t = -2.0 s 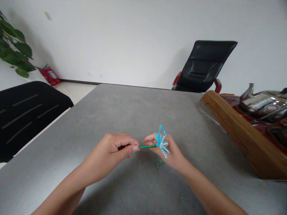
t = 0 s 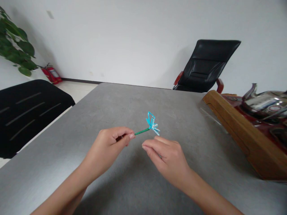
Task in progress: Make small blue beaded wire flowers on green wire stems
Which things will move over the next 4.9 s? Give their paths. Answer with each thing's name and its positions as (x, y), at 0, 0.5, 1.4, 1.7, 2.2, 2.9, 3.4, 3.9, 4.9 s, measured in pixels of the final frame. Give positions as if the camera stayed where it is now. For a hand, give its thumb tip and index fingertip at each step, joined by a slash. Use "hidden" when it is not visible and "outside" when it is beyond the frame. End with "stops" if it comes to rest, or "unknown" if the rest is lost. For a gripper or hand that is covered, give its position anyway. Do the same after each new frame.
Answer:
blue beaded flower on green stem: (149, 128) (157, 141) (151, 140) (149, 140) (148, 127) (161, 154) (153, 168) (147, 139) (151, 130)
left hand: (133, 135)/(134, 141) (138, 143)/(137, 152) unknown
right hand: (146, 147)/(143, 151) (146, 142)/(145, 146) (147, 147)/(145, 152) (148, 149)/(144, 151) (147, 149)/(144, 153) (147, 143)/(147, 147) (145, 146)/(145, 150) (149, 147)/(145, 150) (146, 144)/(143, 148)

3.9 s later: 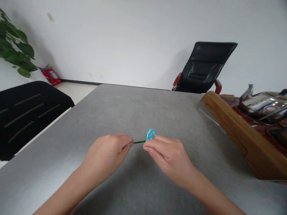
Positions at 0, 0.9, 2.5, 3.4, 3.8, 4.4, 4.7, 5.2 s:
blue beaded flower on green stem: (146, 140) (149, 131) hidden (152, 135) (159, 170) (149, 156) (148, 142) (147, 131)
left hand: (131, 143)/(132, 150) (134, 137)/(134, 144) unknown

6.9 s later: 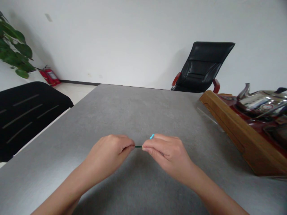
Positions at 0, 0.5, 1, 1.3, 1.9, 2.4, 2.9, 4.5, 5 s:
blue beaded flower on green stem: (140, 146) (146, 129) (150, 130) (159, 157) (152, 147) (147, 140) (146, 128) (142, 144) (150, 125)
left hand: (132, 144)/(133, 152) (131, 136)/(132, 141) (133, 137)/(133, 145) (139, 154)/(136, 165) unknown
right hand: (146, 147)/(143, 150) (146, 148)/(142, 152) (145, 143)/(142, 148) (144, 143)/(145, 147) (144, 146)/(143, 151) (147, 150)/(143, 154) (145, 148)/(142, 152) (145, 149)/(142, 153) (146, 140)/(144, 145)

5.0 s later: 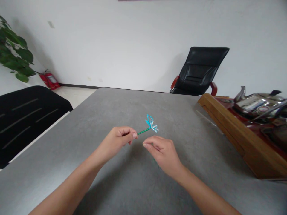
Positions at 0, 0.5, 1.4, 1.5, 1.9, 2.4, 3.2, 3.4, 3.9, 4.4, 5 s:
blue beaded flower on green stem: (149, 128) (153, 132) (153, 134) (153, 135) (154, 136) (154, 136) (153, 136) (153, 136) (153, 135) (157, 148) (158, 157)
left hand: (138, 135)/(135, 142) (143, 137)/(142, 143) (143, 139)/(144, 143) (142, 139)/(144, 143) (142, 140)/(143, 143) (142, 141)/(143, 145) (143, 141)/(144, 144) (143, 141)/(144, 144) (143, 141)/(144, 144) (143, 145)/(146, 147) (142, 146)/(146, 148)
right hand: (145, 144)/(143, 149) (148, 142)/(148, 145) (148, 140)/(150, 145) (148, 140)/(150, 145) (148, 141)/(151, 145) (148, 140)/(153, 144) (148, 141)/(150, 144) (148, 141)/(150, 144) (148, 140)/(149, 145) (150, 142)/(152, 145) (153, 141)/(155, 145)

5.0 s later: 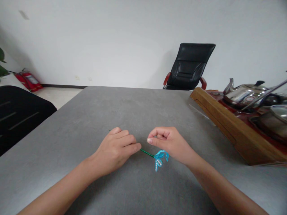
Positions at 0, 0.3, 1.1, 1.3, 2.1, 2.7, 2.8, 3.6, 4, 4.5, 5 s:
blue beaded flower on green stem: (154, 156) (144, 144) (149, 130) (149, 129) (157, 160) (151, 151) (150, 149) (147, 129) (157, 143) (159, 163) (153, 155)
left hand: (136, 146)/(141, 148) (133, 143)/(136, 142) (127, 135)/(131, 133) (128, 136)/(131, 135) (135, 148)/(141, 151) (134, 146)/(135, 147) (133, 145)/(135, 146) (127, 136)/(131, 135) (134, 142)/(139, 145) (137, 151)/(142, 155) (134, 148)/(137, 151)
right hand: (148, 140)/(150, 144) (149, 142)/(148, 148) (143, 152)/(140, 157) (142, 149)/(141, 157) (146, 137)/(147, 139) (149, 141)/(147, 147) (148, 143)/(146, 149) (144, 150)/(140, 157) (143, 142)/(142, 148) (147, 137)/(145, 141) (151, 137)/(148, 142)

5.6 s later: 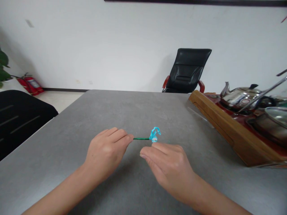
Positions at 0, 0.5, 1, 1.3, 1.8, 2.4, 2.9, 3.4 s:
blue beaded flower on green stem: (150, 139) (148, 133) (159, 155) (158, 165) (152, 153) (150, 138) (150, 135) (158, 150)
left hand: (129, 140)/(132, 140) (129, 138)/(132, 139) (136, 148)/(141, 151) (137, 152)/(141, 156) (135, 148)/(137, 150) (129, 140)/(132, 140) (129, 141)/(134, 141) (136, 147)/(142, 149)
right hand: (147, 153)/(144, 159) (144, 151)/(141, 158) (145, 142)/(144, 149) (147, 139)/(146, 144) (150, 141)/(147, 148) (145, 156)/(143, 164) (145, 150)/(142, 157) (143, 144)/(143, 150)

